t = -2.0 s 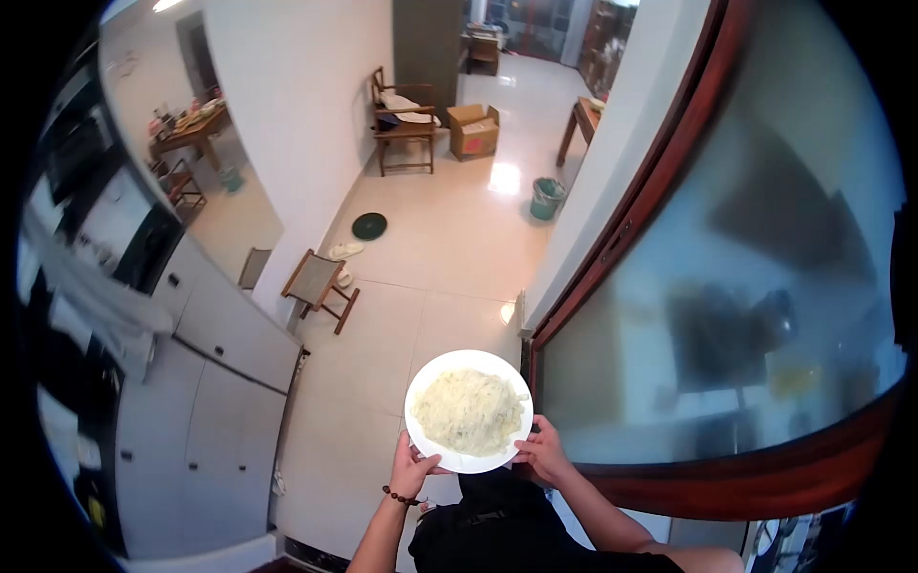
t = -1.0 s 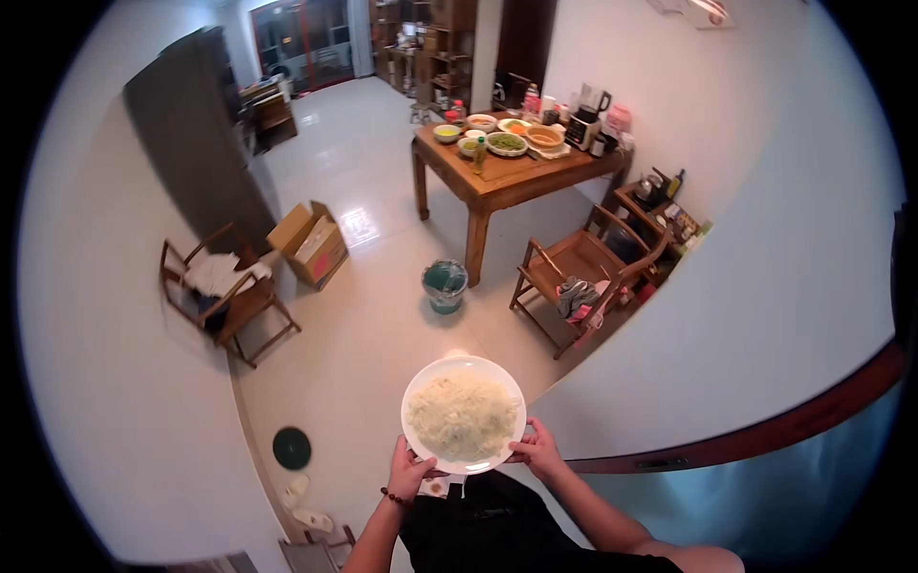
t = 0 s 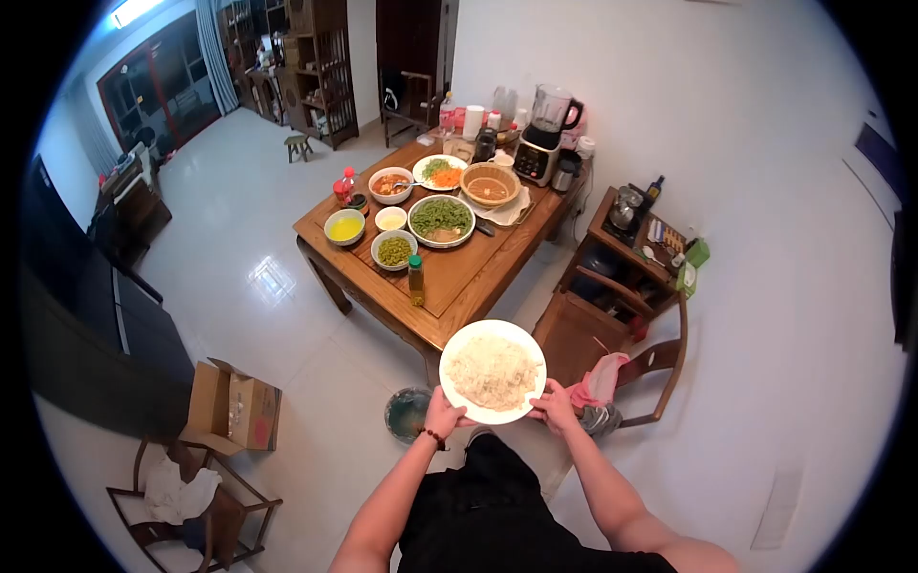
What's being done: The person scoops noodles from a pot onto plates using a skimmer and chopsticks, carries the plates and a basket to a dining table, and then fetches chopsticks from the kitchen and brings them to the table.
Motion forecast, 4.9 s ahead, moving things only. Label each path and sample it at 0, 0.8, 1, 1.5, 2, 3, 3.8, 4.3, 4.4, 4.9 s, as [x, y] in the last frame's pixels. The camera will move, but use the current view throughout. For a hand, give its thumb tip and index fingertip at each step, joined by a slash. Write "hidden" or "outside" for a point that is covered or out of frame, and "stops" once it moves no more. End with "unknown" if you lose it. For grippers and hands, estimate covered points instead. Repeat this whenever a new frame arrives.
white plate of noodles: [492, 371] [470, 286] [465, 282] [463, 279] [463, 279] [463, 279] hidden hidden hidden hidden
left hand: [465, 409]/[455, 386] [464, 316]/[449, 307] [461, 314]/[447, 307] [447, 329]/[441, 328] [435, 397]/[432, 390] outside unknown
right hand: [530, 398]/[534, 382] [503, 290]/[501, 283] [499, 287]/[497, 279] [512, 290]/[515, 285] [464, 346]/[463, 327] unknown

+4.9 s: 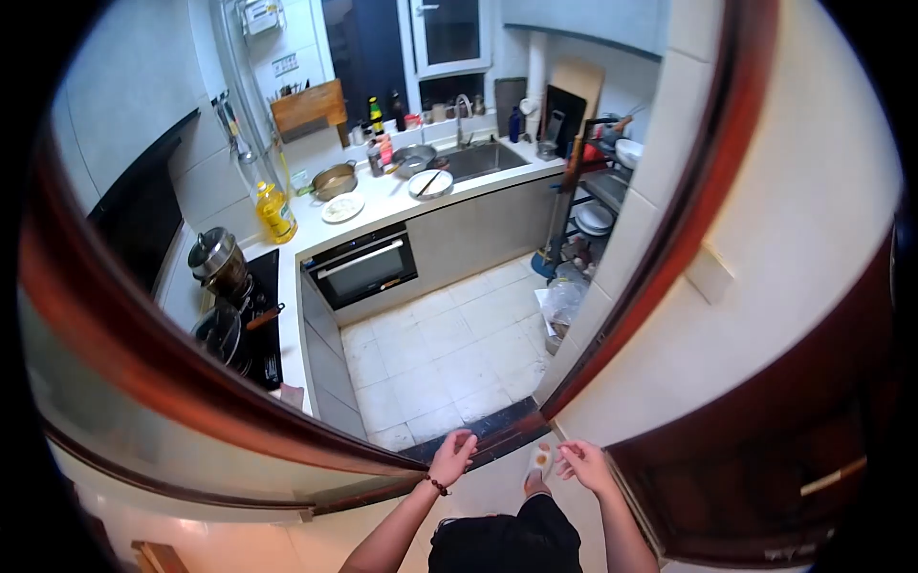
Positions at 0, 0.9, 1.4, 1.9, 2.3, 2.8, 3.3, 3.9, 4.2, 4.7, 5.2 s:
white plate of noodles: [343, 208] [343, 208] [343, 208] [342, 206] [361, 185] [448, 208] [496, 339] [498, 528] outside outside hidden
left hand: [472, 440]/[469, 434] [360, 257]/[363, 262] [325, 221]/[326, 228] [325, 219]/[325, 218] [341, 190]/[342, 189] [435, 194]/[443, 192] [516, 305]/[526, 311] [547, 511]/[553, 521] outside unknown
right hand: [563, 450]/[557, 449] [429, 218]/[428, 224] [366, 195]/[368, 197] [363, 200]/[363, 199] [382, 187]/[385, 185] [444, 232]/[453, 232] [451, 360]/[458, 370] [440, 511]/[440, 523] outside outside unknown

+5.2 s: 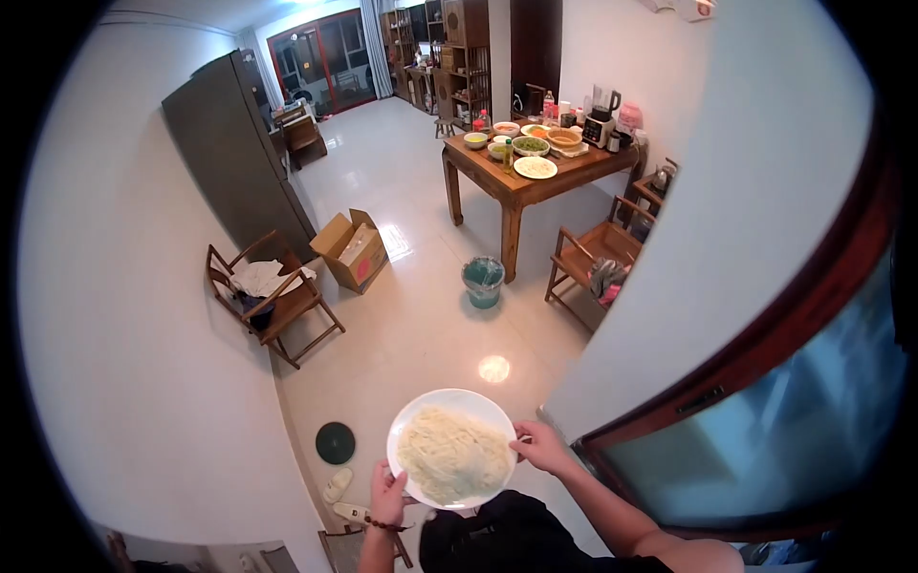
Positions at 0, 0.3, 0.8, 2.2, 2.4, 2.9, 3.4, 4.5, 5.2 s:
white plate of noodles: [452, 448] [373, 301] [377, 174] [458, 82] [474, 85] [502, 101] [510, 109] [492, 101] hidden
left hand: [405, 475]/[397, 463] [351, 344]/[349, 336] [357, 207]/[359, 205] [450, 93]/[454, 94] [471, 96]/[475, 97] [507, 112]/[511, 116] [516, 121]/[519, 125] [443, 109]/[444, 113] [391, 141]/[393, 148]
right hand: [511, 444]/[506, 433] [435, 322]/[433, 315] [411, 201]/[413, 199] [461, 106]/[464, 107] [473, 109]/[476, 110] [489, 120]/[490, 122] [493, 128]/[494, 130] [419, 126]/[416, 130] [365, 151]/[365, 155]

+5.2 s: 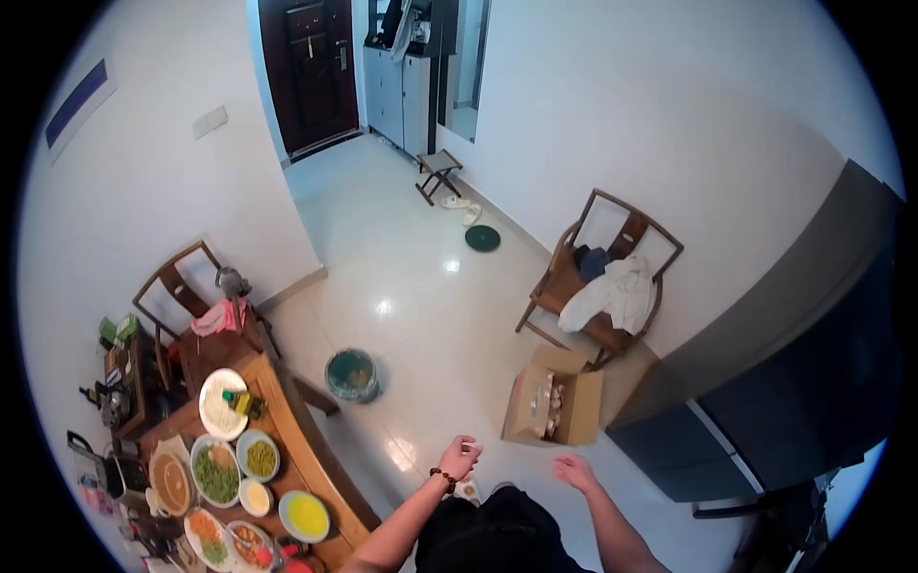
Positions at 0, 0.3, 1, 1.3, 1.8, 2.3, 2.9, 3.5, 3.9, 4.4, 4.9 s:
deep white bowl of noodles: hidden hidden hidden hidden hidden hidden [154, 175] [154, 175] [154, 175] [154, 174] [165, 145]
pair of dark wooden chopsticks: hidden hidden hidden hidden hidden hidden [154, 173] [154, 173] [154, 173] [153, 172] [152, 150]
left hand: [480, 447]/[472, 441] [463, 341]/[459, 340] [386, 179]/[385, 184] [369, 129]/[368, 134] [318, 100]/[316, 103] [290, 86]/[287, 89] [243, 104]/[242, 108] [195, 131]/[195, 134] [163, 158]/[161, 161] [156, 170]/[154, 172] [153, 148]/[154, 149]
right hand: [557, 463]/[554, 460] [576, 382]/[574, 386] [417, 154]/[415, 157] [402, 120]/[400, 123] [336, 81]/[334, 84] [302, 77]/[300, 80] [246, 94]/[245, 97] [199, 125]/[199, 129] [165, 157]/[166, 161] [161, 166]/[159, 170] [170, 139]/[171, 140]

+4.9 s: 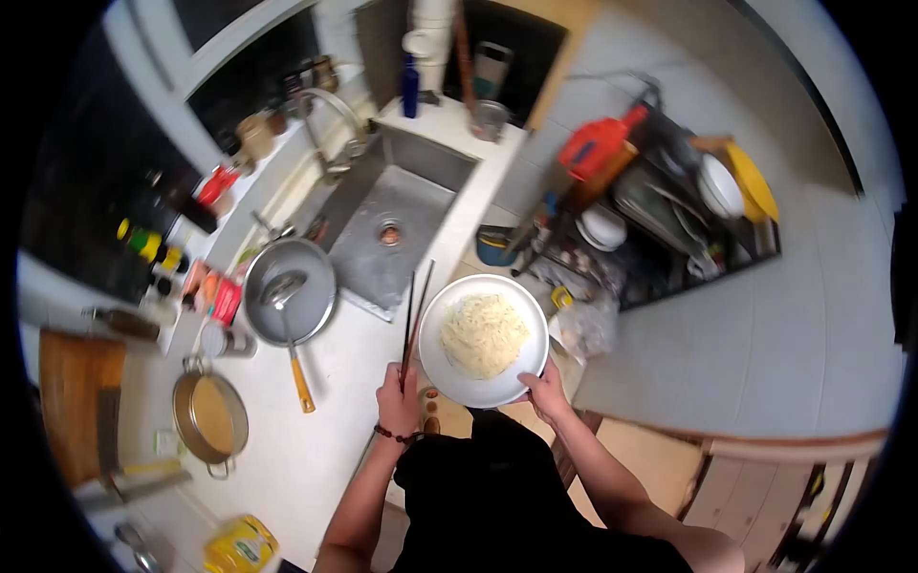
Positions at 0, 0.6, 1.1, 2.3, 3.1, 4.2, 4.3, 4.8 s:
deep white bowl of noodles: [483, 341] [633, 446] [675, 497] outside outside hidden hidden hidden
pair of dark wooden chopsticks: [410, 327] [625, 409] [685, 483] outside outside hidden hidden hidden
left hand: [413, 369]/[410, 377] [612, 440]/[605, 430] [667, 491]/[678, 478] [727, 567]/[737, 562] outside unknown
right hand: [521, 378]/[526, 349] [633, 489]/[649, 467] [647, 529]/[660, 520] outside outside unknown

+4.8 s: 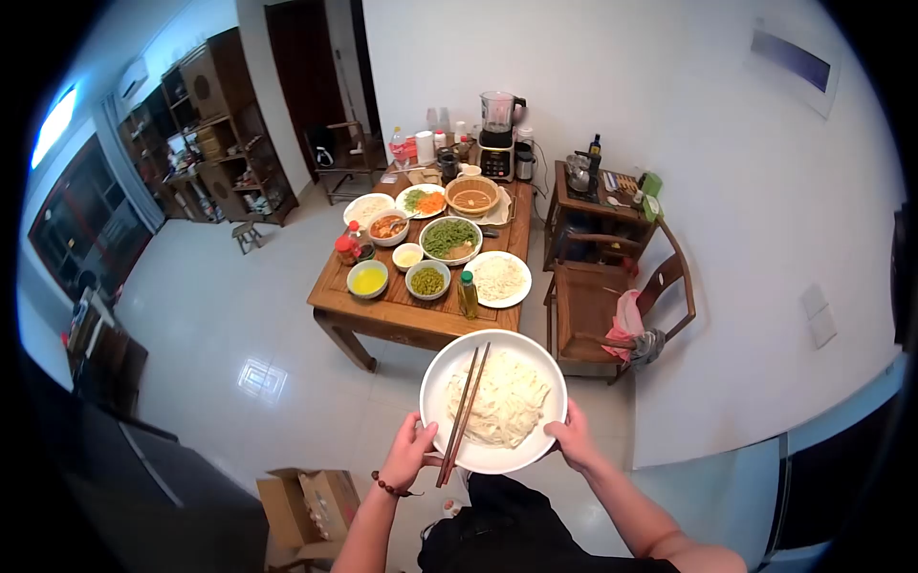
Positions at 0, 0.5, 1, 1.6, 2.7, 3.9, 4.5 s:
deep white bowl of noodles: [493, 401] [441, 228] [426, 180] [435, 168] [485, 188] [482, 187] hidden
pair of dark wooden chopsticks: [463, 414] [419, 240] [410, 186] [421, 174] [473, 192] [472, 189] hidden
wicker basket on a cloth-lined wire tray: [472, 195] [472, 195] [472, 195] [475, 194] [557, 192] [520, 168] [428, 142]
left hand: [433, 425]/[435, 418] [399, 256]/[406, 246] [396, 201]/[399, 197] [409, 187]/[409, 185] [465, 199]/[466, 196] [457, 188]/[456, 193] [390, 155]/[394, 163]
right hand: [547, 426]/[543, 397] [481, 238]/[484, 238] [511, 209]/[511, 216] [511, 219]/[514, 218] [588, 241]/[590, 238] [559, 213]/[564, 210] [484, 168]/[490, 166]

